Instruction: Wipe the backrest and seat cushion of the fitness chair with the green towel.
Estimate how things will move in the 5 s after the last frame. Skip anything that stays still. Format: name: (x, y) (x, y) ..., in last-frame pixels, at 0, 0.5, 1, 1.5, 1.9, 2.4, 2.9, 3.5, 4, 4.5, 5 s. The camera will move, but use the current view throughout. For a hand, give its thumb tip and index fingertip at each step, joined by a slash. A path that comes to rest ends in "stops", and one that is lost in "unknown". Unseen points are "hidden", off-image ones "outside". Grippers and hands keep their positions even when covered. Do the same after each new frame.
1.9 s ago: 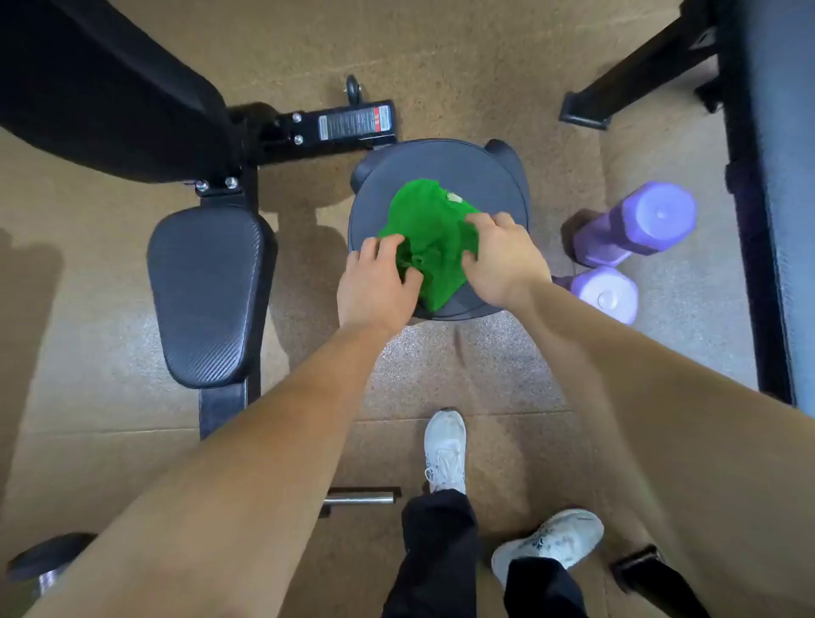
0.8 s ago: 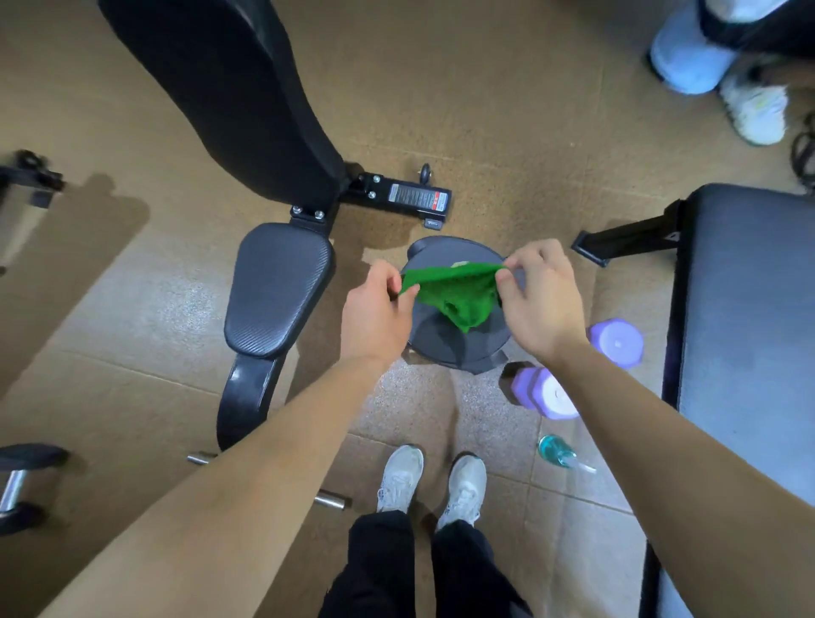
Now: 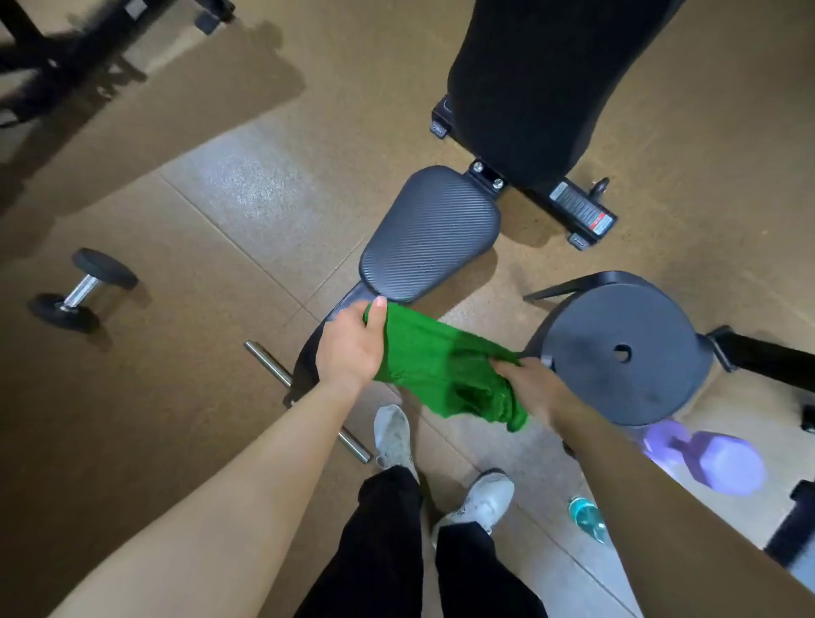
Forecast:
green towel: (446, 366) (412, 323) (445, 279) (438, 239) (423, 235) (431, 211) (444, 226) (404, 236) (413, 223) (400, 268) (448, 222)
left hand: (381, 294)/(379, 325) (397, 316)/(382, 326) (406, 268)/(391, 251) (439, 236)/(423, 209) (423, 238)/(409, 213) (422, 182)/(409, 178) (458, 236)/(466, 213) (378, 234)/(375, 240) (394, 203)/(390, 214) (408, 298)/(385, 278) (485, 250)/(477, 217)
right hand: (480, 359)/(483, 381) (412, 292)/(416, 314) (473, 280)/(473, 270) (449, 235)/(450, 206) (430, 235)/(434, 207) (430, 179)/(431, 158) (465, 237)/(483, 219) (383, 230)/(388, 226) (408, 203)/(402, 186) (421, 300)/(408, 276) (484, 252)/(492, 214)

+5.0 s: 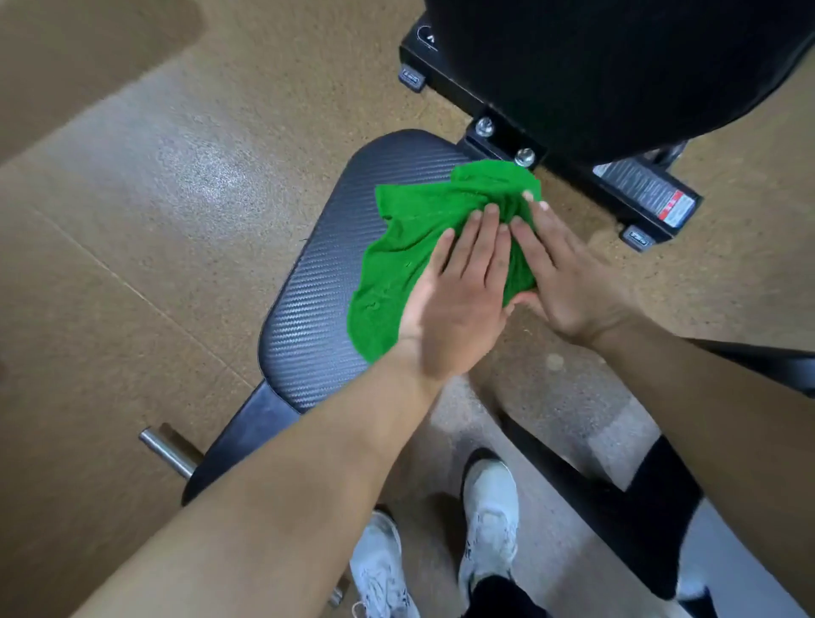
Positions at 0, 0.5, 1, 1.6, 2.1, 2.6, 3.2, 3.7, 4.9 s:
green towel: (433, 242) (429, 253) (434, 193) (441, 201) (437, 241) (350, 333) (337, 310) (406, 179) hidden
left hand: (512, 297)/(490, 230) (448, 285)/(456, 228) (384, 143)/(388, 138) (441, 148)/(426, 141) (458, 314)/(486, 280) (320, 418)/(335, 370) (270, 348)/(258, 321) (354, 151)/(361, 136) unknown
right hand: (506, 296)/(518, 221) (478, 256)/(512, 219) (399, 130)/(412, 143) (462, 157)/(477, 146) (467, 314)/(485, 311) (325, 420)/(386, 412) (305, 381)/(288, 313) (360, 179)/(370, 140) unknown

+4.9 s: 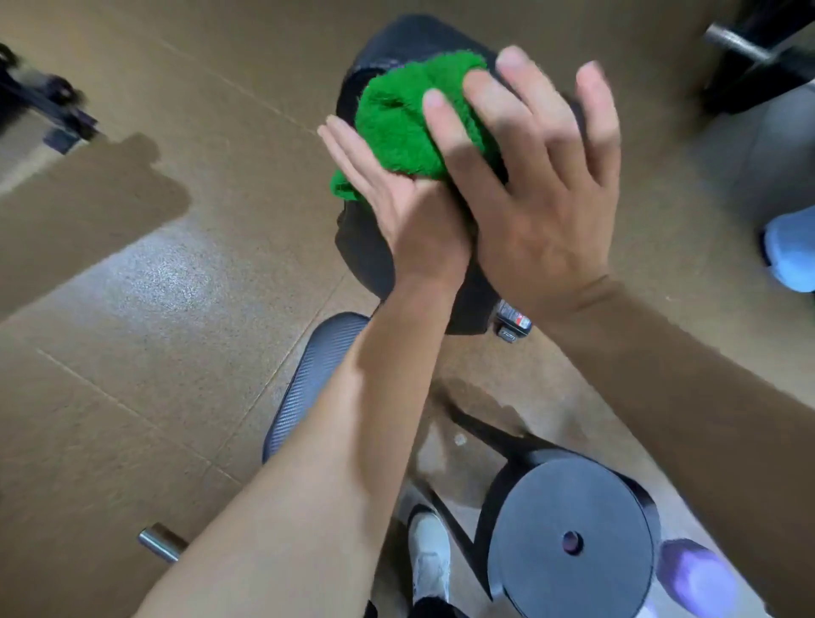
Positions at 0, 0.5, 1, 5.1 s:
green towel: (414, 120) (439, 90) (461, 63) (471, 346)

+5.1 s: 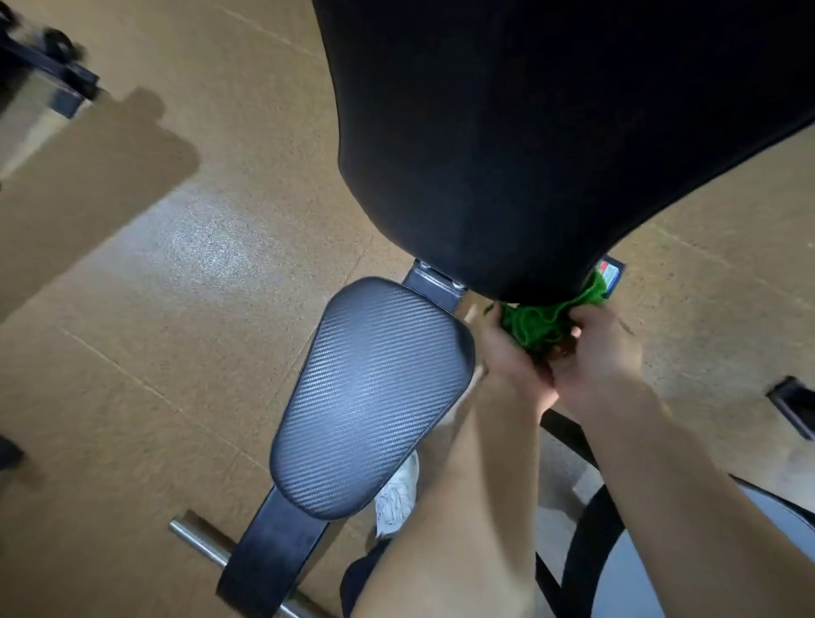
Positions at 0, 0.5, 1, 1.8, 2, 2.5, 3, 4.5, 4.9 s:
green towel: (545, 319) (449, 293) (496, 311) (473, 300) (452, 293) (347, 198) (350, 171) (387, 195) outside
left hand: (509, 303)/(530, 319) (421, 277)/(436, 280) (467, 287)/(498, 289) (413, 255)/(448, 247) (372, 244)/(417, 240) (277, 155)/(345, 167) (342, 138)/(367, 159) (340, 166)/(361, 172) outside
right hand: (560, 316)/(562, 299) (475, 323)/(472, 305) (553, 321)/(531, 305) (564, 329)/(513, 308) (529, 317)/(474, 302) (427, 260)/(385, 239) (359, 240)/(359, 214) (457, 202)/(457, 202) unknown

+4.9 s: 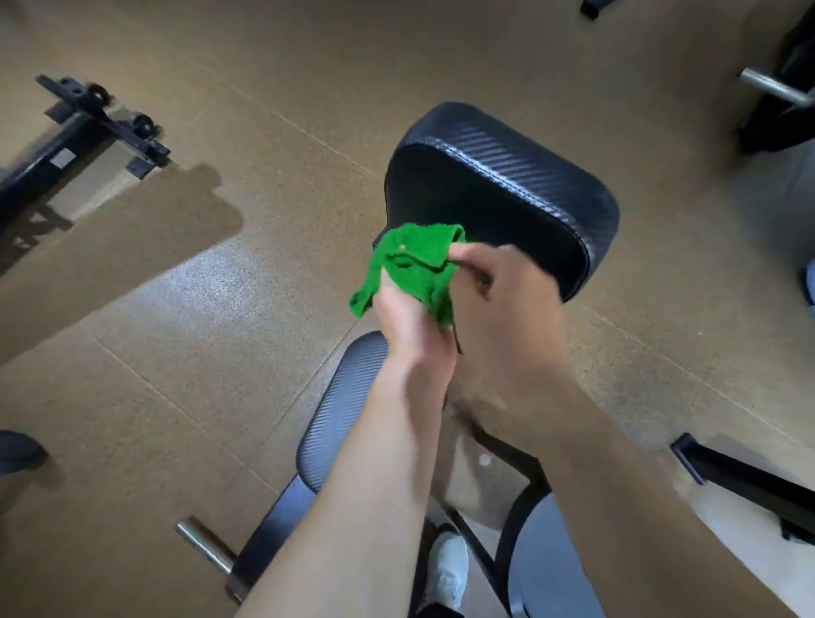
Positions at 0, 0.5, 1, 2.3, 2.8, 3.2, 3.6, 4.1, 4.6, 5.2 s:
green towel: (413, 265) (439, 248) (449, 288) (419, 272) (400, 301) (379, 292) (419, 321) (439, 209) (385, 275) (459, 329)
left hand: (406, 251)/(424, 248) (467, 250)/(446, 242) (467, 281)/(446, 274) (442, 270)/(454, 275) (404, 284)/(423, 285) (391, 283)/(402, 286) (421, 303)/(443, 301) (472, 203)/(490, 212) (399, 254)/(416, 265) (480, 315)/(481, 323)
right hand: (464, 270)/(443, 258) (568, 158)/(532, 151) (584, 172)/(557, 180) (492, 359)/(470, 360) (472, 352)/(452, 352) (456, 369)/(435, 365) (463, 378)/(444, 374) (484, 344)/(463, 333) (492, 405)/(465, 402) (490, 381)/(477, 384)

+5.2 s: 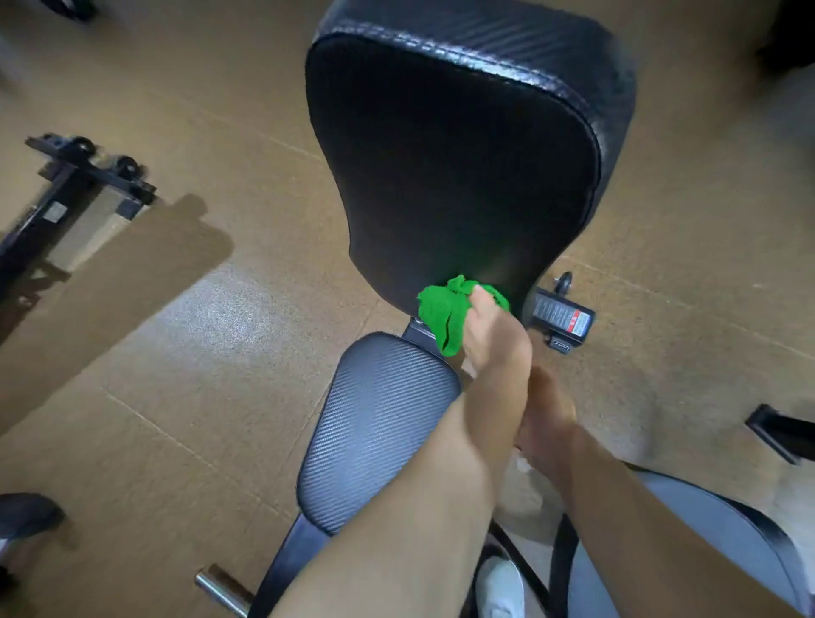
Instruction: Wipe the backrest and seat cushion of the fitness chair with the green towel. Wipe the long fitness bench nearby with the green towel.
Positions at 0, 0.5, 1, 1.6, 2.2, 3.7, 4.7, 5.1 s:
green towel: (453, 310) (470, 327) (486, 344) outside outside hidden outside outside

